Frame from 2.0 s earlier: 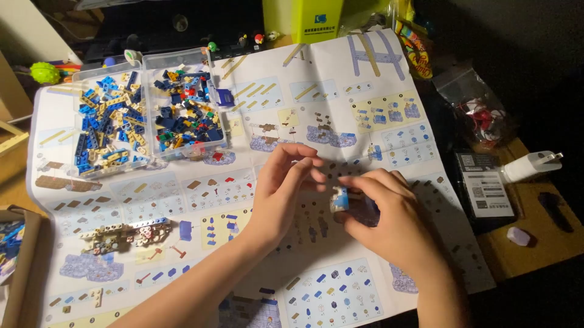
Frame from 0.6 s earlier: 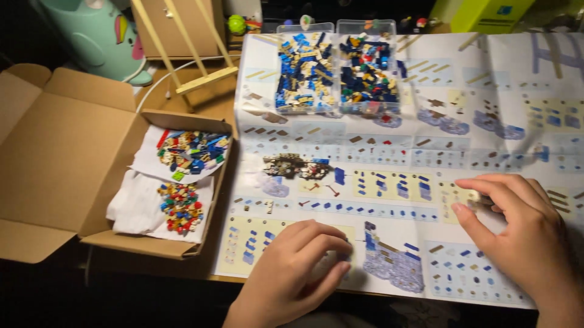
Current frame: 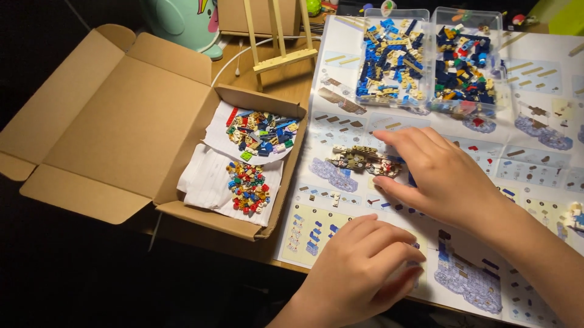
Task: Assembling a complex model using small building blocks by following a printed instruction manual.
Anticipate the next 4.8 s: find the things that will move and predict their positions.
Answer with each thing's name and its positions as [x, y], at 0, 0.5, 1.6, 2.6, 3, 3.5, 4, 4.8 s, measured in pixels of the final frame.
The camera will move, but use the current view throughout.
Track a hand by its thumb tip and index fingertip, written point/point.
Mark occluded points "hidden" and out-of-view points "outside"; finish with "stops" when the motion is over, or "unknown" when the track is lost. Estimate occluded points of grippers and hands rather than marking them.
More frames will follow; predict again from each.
long olive and white block model: [365, 160] [363, 161] [444, 181] [474, 188] stops
left hand: [418, 265]/[415, 259] [352, 222]/[353, 202] [347, 206]/[352, 192] [319, 218]/[333, 184] [310, 213]/[326, 181] [304, 213]/[320, 178] [302, 211]/[314, 176] [306, 208]/[310, 171]
right hand: [380, 182]/[377, 137] [383, 179]/[378, 155] [482, 204]/[471, 195] [385, 231]/[378, 207] [342, 204]/[341, 197] [334, 207]/[334, 198] [324, 208]/[330, 200] [330, 198]/[332, 188]

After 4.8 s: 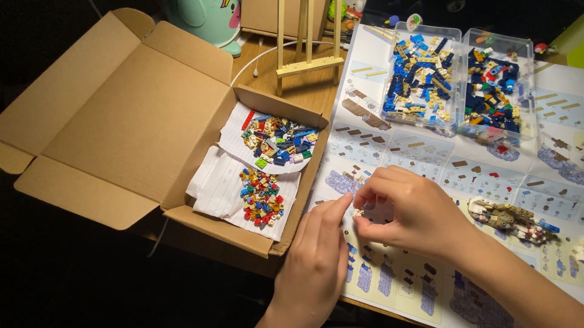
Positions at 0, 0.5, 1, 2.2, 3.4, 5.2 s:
long olive and white block model: [511, 220] [511, 220] [511, 220] [490, 229] [466, 221] [473, 217]
small white plate pieces: [358, 213] [373, 105] [372, 81] stops
left hand: [337, 233]/[349, 196] [341, 239]/[378, 175] [339, 84]/[360, 50] outside/[455, 274] [440, 281]/[447, 258] unknown
right hand: [359, 221]/[362, 211] [377, 108]/[383, 104] [422, 49]/[418, 39] [485, 246]/[481, 207] [468, 241]/[471, 202] [472, 237]/[473, 201]

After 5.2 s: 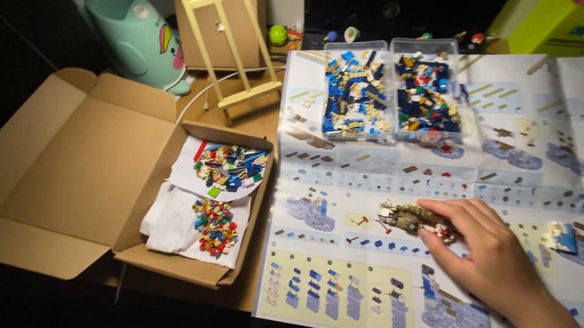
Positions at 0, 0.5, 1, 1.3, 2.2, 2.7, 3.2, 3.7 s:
small blue, white and tan block assembly: [561, 238] [561, 238] [561, 238] [561, 238] [523, 236] [435, 216] [435, 211] [443, 217]
long olive and white block model: [416, 220] [401, 214] [403, 224] [403, 224] [401, 229] [399, 229] [408, 225] [404, 226]
right hand: [425, 239]/[421, 202] [424, 224]/[419, 203] [460, 236]/[462, 207] [522, 240]/[538, 212] [504, 254]/[524, 229] [424, 226]/[419, 210] [432, 219]/[414, 196] [441, 224]/[425, 195]

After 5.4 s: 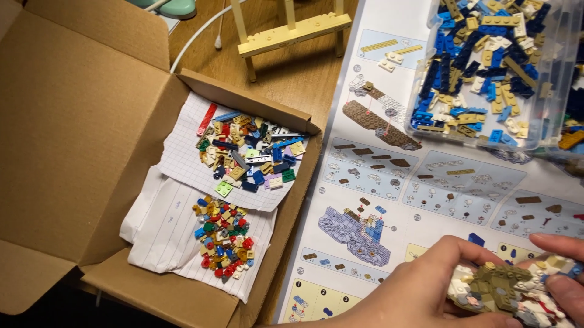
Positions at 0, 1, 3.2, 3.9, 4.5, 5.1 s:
small blue, white and tan block assembly: [560, 269] [534, 263] [569, 277] outside outside outside
long olive and white block model: [506, 292] [501, 285] [534, 280] outside outside outside
left hand: [508, 315]/[496, 264] [509, 309]/[487, 259] [509, 319]/[511, 263] outside outside outside
right hand: [544, 272]/[533, 237] [543, 267]/[512, 231] [541, 282]/[530, 260] outside/[514, 315] outside outside

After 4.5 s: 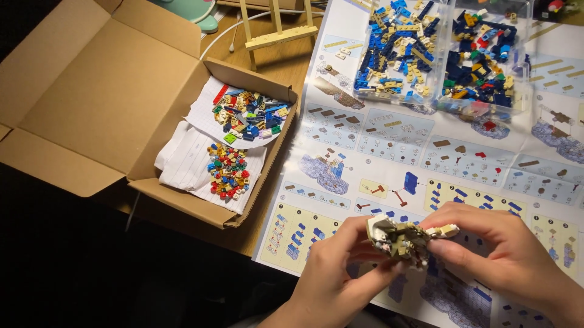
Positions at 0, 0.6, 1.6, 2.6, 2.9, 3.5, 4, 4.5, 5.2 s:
small blue, white and tan block assembly: [442, 231] [445, 229] [457, 219] [461, 215] [466, 214] [448, 195] [440, 194] [440, 194] [407, 198]
long olive and white block model: [400, 241] [398, 234] [401, 208] [409, 211] [407, 198] [381, 174] [372, 175] [372, 175] [356, 193]
left hand: [401, 267]/[390, 231] [399, 261]/[390, 226] [398, 221]/[400, 199] [406, 229]/[396, 203] [395, 213]/[398, 188] [384, 198]/[378, 163] [374, 194]/[377, 173] [374, 196]/[379, 173] [343, 194]/[364, 188]
right hand: [434, 247]/[422, 239] [436, 244]/[424, 233] [440, 231]/[432, 217] [444, 227]/[435, 213] [450, 224]/[440, 209] [429, 206]/[424, 182] [423, 206]/[419, 185] [421, 202]/[418, 186] [390, 206]/[390, 198]

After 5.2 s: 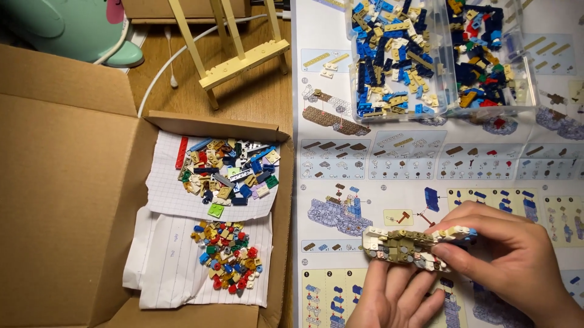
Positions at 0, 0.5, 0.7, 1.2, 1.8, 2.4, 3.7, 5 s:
small blue, white and tan block assembly: [455, 234] [449, 236] [449, 236] [451, 240] [502, 212] [460, 237] [452, 241] [472, 293]
long olive and white block model: [404, 250] [401, 252] [400, 251] [401, 252] [410, 254] [406, 252] [406, 253] [424, 283]
left hand: [402, 265]/[400, 231] [390, 261]/[397, 237] [392, 262]/[396, 234] [396, 267]/[398, 234] [420, 305]/[387, 241] [418, 322]/[396, 238] outside/[404, 242] outside/[420, 258]
right hand: [439, 248]/[434, 237] [432, 246]/[423, 240] [434, 247]/[422, 238] [431, 250]/[423, 242] [498, 222]/[476, 208] [462, 241]/[443, 235] [437, 256]/[438, 245] [487, 301]/[457, 270]

